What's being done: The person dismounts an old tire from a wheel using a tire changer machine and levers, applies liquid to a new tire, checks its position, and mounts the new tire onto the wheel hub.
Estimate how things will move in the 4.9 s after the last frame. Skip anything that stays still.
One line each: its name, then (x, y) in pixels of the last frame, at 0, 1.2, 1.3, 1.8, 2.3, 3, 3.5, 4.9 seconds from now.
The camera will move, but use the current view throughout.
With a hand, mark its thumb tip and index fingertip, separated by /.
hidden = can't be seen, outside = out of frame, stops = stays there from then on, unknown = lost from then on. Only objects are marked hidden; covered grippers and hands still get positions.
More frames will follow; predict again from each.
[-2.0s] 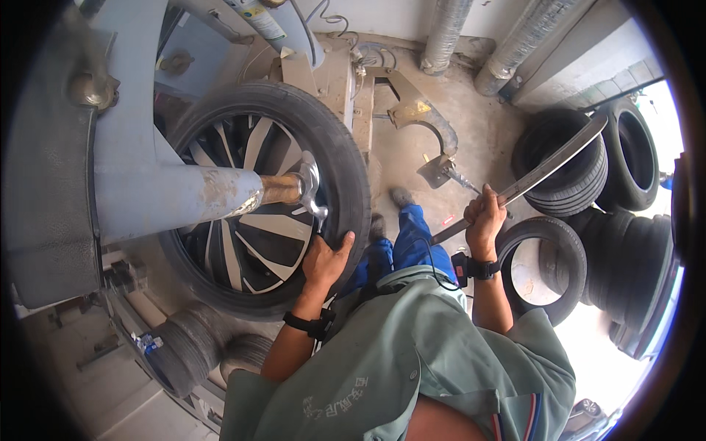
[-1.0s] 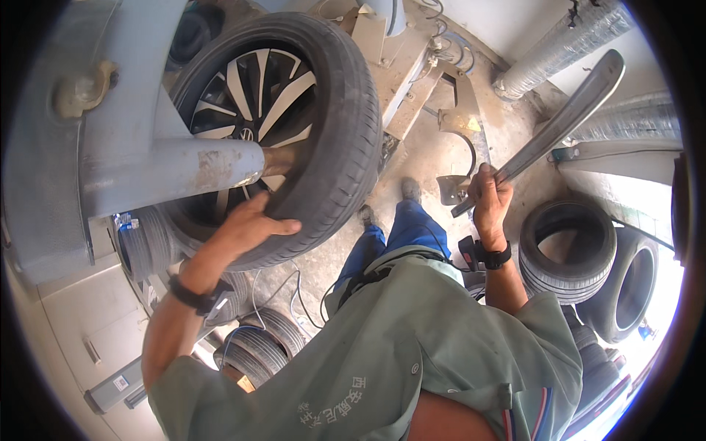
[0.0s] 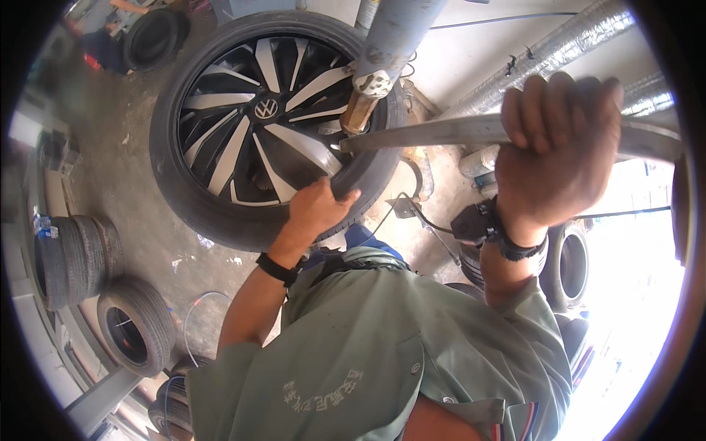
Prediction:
metal tire lever: (507, 130) (318, 66) (317, 63) (326, 71) (421, 163) (376, 100) (378, 169) (396, 140)
worn black tire: (276, 130) (254, 127) (256, 123) (261, 126) (282, 126) (271, 117) (267, 126) (275, 115)
left hand: (355, 194)/(323, 188) (343, 212)/(312, 209) (342, 211)/(311, 209) (344, 214)/(312, 212) (347, 217)/(312, 216) (352, 213)/(315, 210) (351, 220)/(319, 213) (355, 219)/(320, 210)
right hand: (611, 85)/(580, 129) (284, 63)/(299, 85) (283, 55)/(297, 77) (303, 83)/(315, 98) (405, 164)/(411, 168) (348, 98)/(343, 107) (387, 196)/(408, 191) (390, 125)/(399, 145)

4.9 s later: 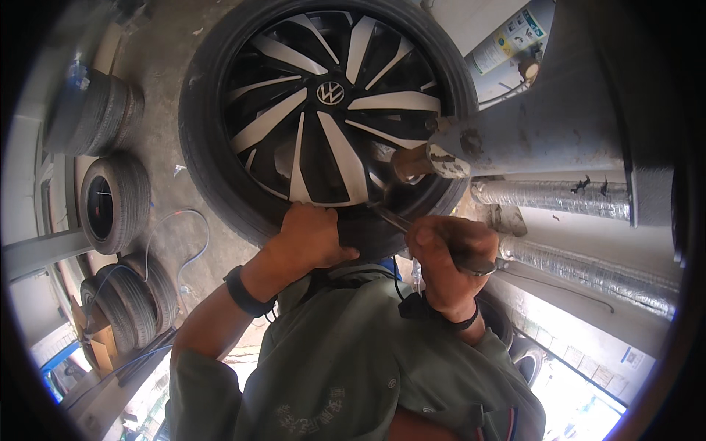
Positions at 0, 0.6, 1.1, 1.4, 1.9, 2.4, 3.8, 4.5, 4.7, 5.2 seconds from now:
metal tire lever: (430, 240) (409, 228) (400, 216) (397, 185) (421, 100) (443, 101) (432, 236) (403, 225) (422, 197) (435, 192)
left hand: (350, 255)/(324, 226) (427, 217)/(413, 228) (427, 207)/(404, 225) (426, 176)/(410, 206) (451, 121)/(419, 118) (450, 119)/(421, 108) (196, 47)/(210, 57) (348, 24)/(351, 44) (370, 34)/(369, 54) (402, 51)/(395, 70)
right hand: (435, 221)/(429, 245) (462, 243)/(453, 216) (413, 195)/(395, 192) (421, 191)/(403, 188) (428, 195)/(408, 187) (479, 144)/(525, 100) (612, 242)/(597, 242) (544, 322)/(516, 316) (579, 236)/(545, 243) (568, 257)/(532, 273)

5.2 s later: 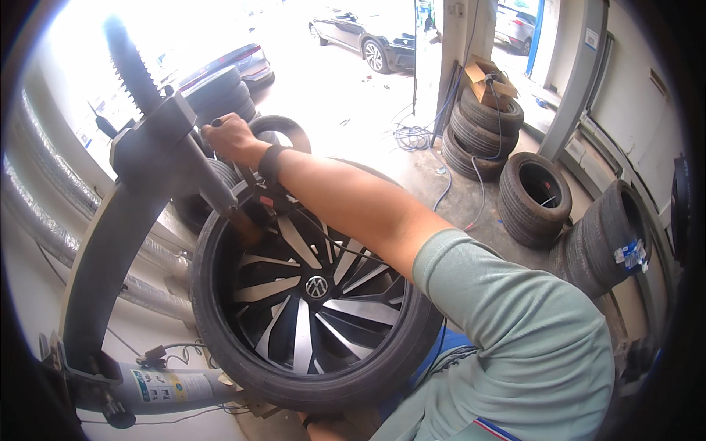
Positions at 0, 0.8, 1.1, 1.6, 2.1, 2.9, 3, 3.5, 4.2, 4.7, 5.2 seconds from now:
metal tire lever: (240, 174) (260, 283) (288, 293) (292, 291) (297, 291) (295, 282) (301, 281) (302, 289) (295, 284) (306, 282) (307, 280)
left hand: (276, 366)/(283, 354) (282, 377)/(292, 364) (243, 393)/(249, 382) (274, 308)/(274, 313) (315, 320)/(313, 326) (342, 324)/(299, 336) (347, 323)/(303, 336) (339, 336)/(305, 333) (330, 331)/(305, 330) (350, 323)/(301, 316) (326, 338)/(297, 319)
right hand: (201, 130)/(208, 138) (231, 277)/(240, 275) (312, 355)/(302, 339) (307, 332)/(294, 332) (330, 242)/(311, 242) (401, 219)/(392, 234) (403, 218)/(395, 232) (416, 167)/(405, 158) (394, 262)/(388, 244) (398, 273)/(396, 257) (403, 306)/(402, 294)

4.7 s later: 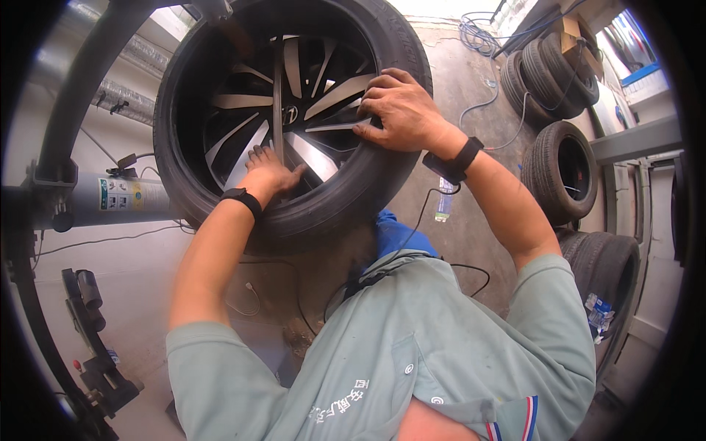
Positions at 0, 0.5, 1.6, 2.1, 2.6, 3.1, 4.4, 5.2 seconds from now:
metal tire lever: (278, 110) (281, 110) (287, 112) (286, 123) (264, 112) (161, 99) (498, 201) (517, 194)
worn black tire: (292, 112) (291, 111) (284, 110) (284, 110) (284, 110) (284, 110) (264, 123) (268, 109)
left hand: (305, 167)/(263, 145) (276, 174)/(257, 147) (246, 171)/(239, 151) (242, 174)/(236, 154) (211, 136)/(213, 125) (101, 200)/(102, 183) (215, 190)/(220, 228) (290, 134)/(271, 185)
right hand: (359, 126)/(368, 110) (346, 163)/(354, 151) (502, 169)/(501, 162) (486, 167)/(484, 161) (486, 164)/(483, 159) (493, 171)/(490, 166) (500, 191)/(501, 192) (517, 183)/(522, 187)

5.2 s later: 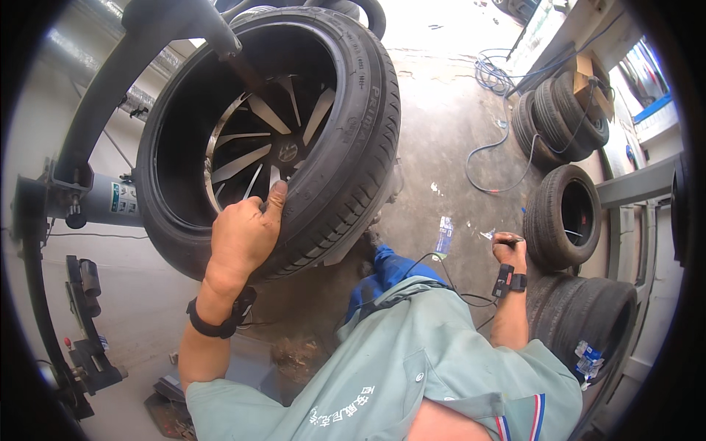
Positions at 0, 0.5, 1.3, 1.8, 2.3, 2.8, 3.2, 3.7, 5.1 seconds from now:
metal tire lever: (507, 240) (525, 218) (409, 106) (362, 145) (352, 149) hidden hidden hidden hidden
worn black tire: (268, 146) (258, 142) (297, 116) (284, 125) (276, 136) (284, 152) (279, 144) (275, 131) (262, 89)
left hand: (272, 183)/(257, 222) (237, 188)/(228, 222) (272, 201)/(279, 244) (287, 256)/(288, 283) (301, 251)/(303, 281) (312, 216)/(312, 236) (318, 182)/(326, 201) (274, 72)/(279, 91) (247, 54)/(247, 62)
right hand: (508, 230)/(513, 234) (522, 208)/(527, 212) (407, 115)/(408, 118) (370, 156)/(370, 158) (370, 156)/(374, 159) (349, 96)/(349, 113) (332, 68)/(321, 82) (288, 63)/(289, 78) (240, 68)/(221, 85)

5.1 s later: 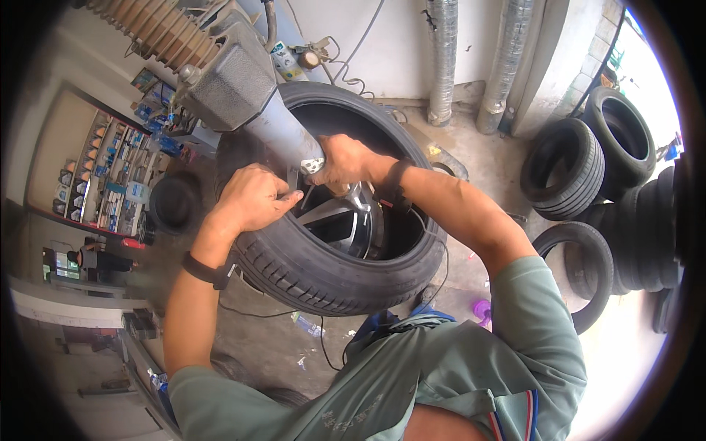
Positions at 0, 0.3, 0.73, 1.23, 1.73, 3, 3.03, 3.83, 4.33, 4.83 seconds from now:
worn black tire: (331, 201) (332, 202) (347, 207) (350, 213) (364, 221) (521, 380) (527, 374) (652, 175) (658, 195) (660, 206)
tire changer swing arm with mounting head: (232, 86) (312, 37) outside outside outside outside outside hidden hidden hidden
left hand: (294, 197)/(275, 199) (300, 194)/(280, 198) (289, 178)/(276, 183) (208, 175)/(215, 162) (228, 187)/(246, 171) (502, 310)/(504, 327) (507, 306)/(509, 324) (638, 141)/(639, 147) (670, 179)/(644, 164) (668, 177)/(665, 184)
right hand: (316, 181)/(320, 155) (367, 144)/(371, 121) (332, 279)/(349, 252) (320, 272)/(345, 247) (321, 275)/(349, 256) (540, 377)/(523, 400) (546, 372)/(528, 396) unknown

